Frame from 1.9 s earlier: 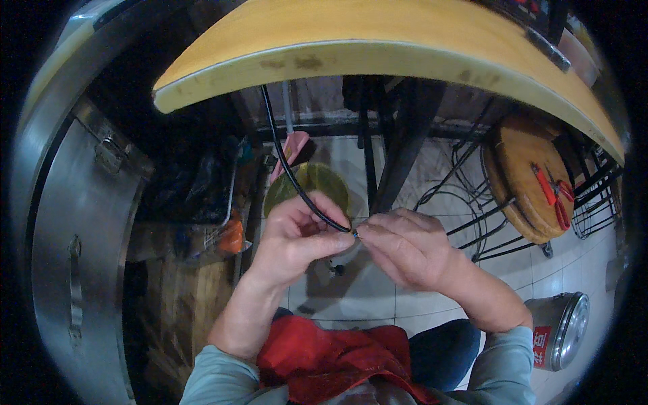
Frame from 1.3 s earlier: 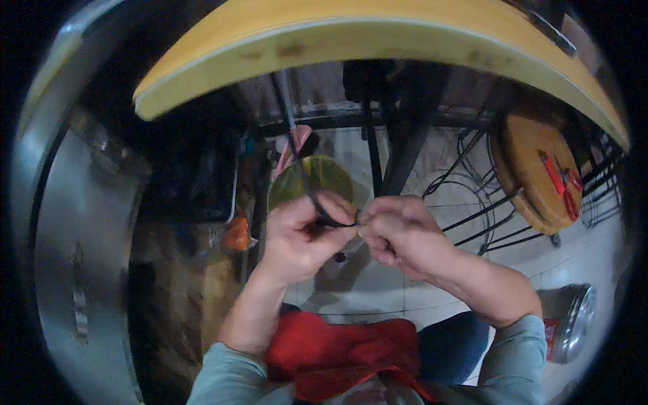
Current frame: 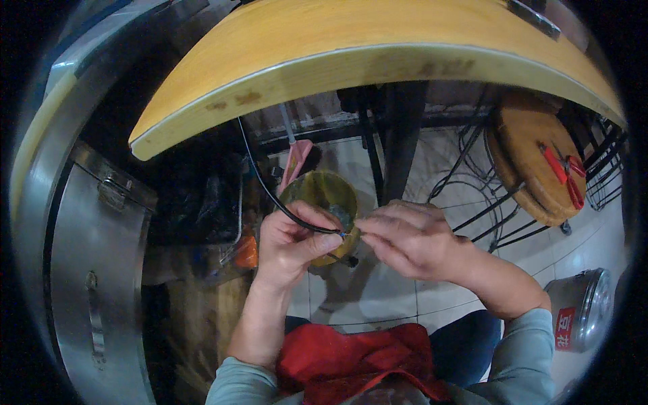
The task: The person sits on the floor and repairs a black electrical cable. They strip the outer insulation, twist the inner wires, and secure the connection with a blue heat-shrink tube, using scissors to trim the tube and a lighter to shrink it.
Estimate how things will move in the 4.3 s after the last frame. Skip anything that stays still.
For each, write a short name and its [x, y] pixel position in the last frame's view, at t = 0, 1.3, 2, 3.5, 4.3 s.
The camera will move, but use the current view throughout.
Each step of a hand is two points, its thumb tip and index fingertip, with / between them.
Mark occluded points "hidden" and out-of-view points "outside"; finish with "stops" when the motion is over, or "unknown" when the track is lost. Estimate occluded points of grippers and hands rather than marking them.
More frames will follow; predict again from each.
black electrical cable: [283, 209] [323, 205] [334, 201] [345, 208] [340, 210]
left hand: [336, 242]/[327, 227] [352, 232]/[354, 230] [368, 227]/[367, 232] [373, 237]/[369, 240] [366, 248]/[361, 242]
right hand: [373, 236]/[367, 221] [370, 245]/[377, 229] [382, 246]/[392, 226] [392, 248]/[395, 236] [387, 251]/[386, 241]

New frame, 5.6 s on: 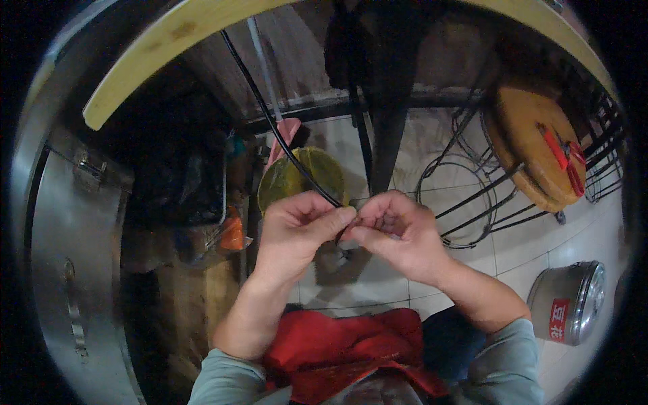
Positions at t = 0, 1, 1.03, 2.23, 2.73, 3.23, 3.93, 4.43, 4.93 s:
black electrical cable: [316, 186] [340, 187] [339, 186] [323, 192] [328, 193] [328, 190] [327, 190] [316, 193] [328, 200]
left hand: [345, 211]/[345, 213] [353, 213]/[362, 207] [352, 213]/[362, 208] [345, 221]/[346, 217] [346, 223]/[345, 222] [350, 224]/[346, 221] [351, 219]/[352, 218] [334, 222]/[337, 227] [346, 234]/[347, 238]
right hand: [360, 232]/[365, 219] [392, 215]/[382, 233] [393, 214]/[384, 232] [379, 221]/[372, 236] [378, 230]/[376, 222] [372, 222]/[368, 213] [377, 228]/[380, 218] [375, 218]/[364, 204] [383, 254]/[371, 227]

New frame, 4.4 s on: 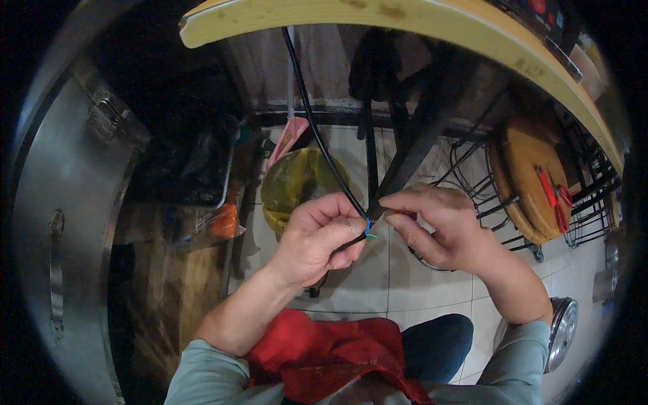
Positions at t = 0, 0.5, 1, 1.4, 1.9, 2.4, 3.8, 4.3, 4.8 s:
black electrical cable: [346, 190] [356, 199] [345, 199] [359, 202] [346, 196] [355, 202] [369, 210] [351, 197] [364, 204]
left hand: [358, 221]/[359, 226] [369, 234]/[367, 238] [357, 235]/[353, 239] [366, 237]/[364, 243] [352, 235]/[350, 234] [359, 235]/[359, 241] [368, 245]/[370, 242] [355, 233]/[353, 234] [366, 238]/[365, 241]
right hand: [397, 223]/[391, 208] [397, 257]/[393, 230] [396, 240]/[397, 220] [391, 259]/[390, 232] [386, 239]/[383, 225] [393, 252]/[389, 228] [388, 247]/[389, 254] [398, 241]/[397, 224] [396, 257]/[393, 237]

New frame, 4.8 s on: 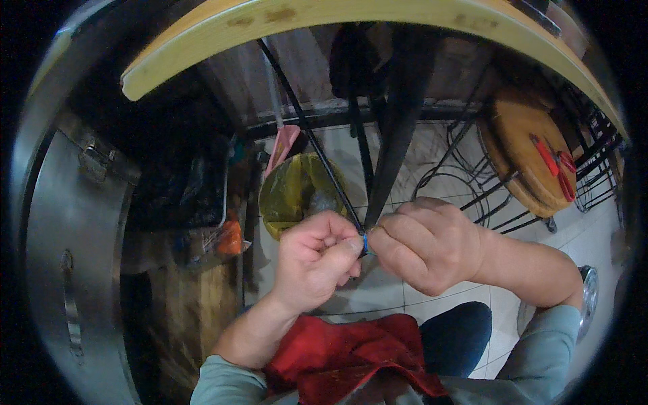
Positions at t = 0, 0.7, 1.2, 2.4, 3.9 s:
black electrical cable: [347, 205] [345, 194] [351, 192] [328, 196] [360, 165]
left hand: [355, 238]/[354, 242] [356, 234]/[356, 229] [364, 223]/[366, 218] [341, 236]/[340, 230] [373, 224]/[369, 216]
right hand: [388, 254]/[380, 235] [380, 230]/[379, 221] [385, 229]/[386, 214] [356, 236]/[356, 232] [552, 35]/[547, 22]

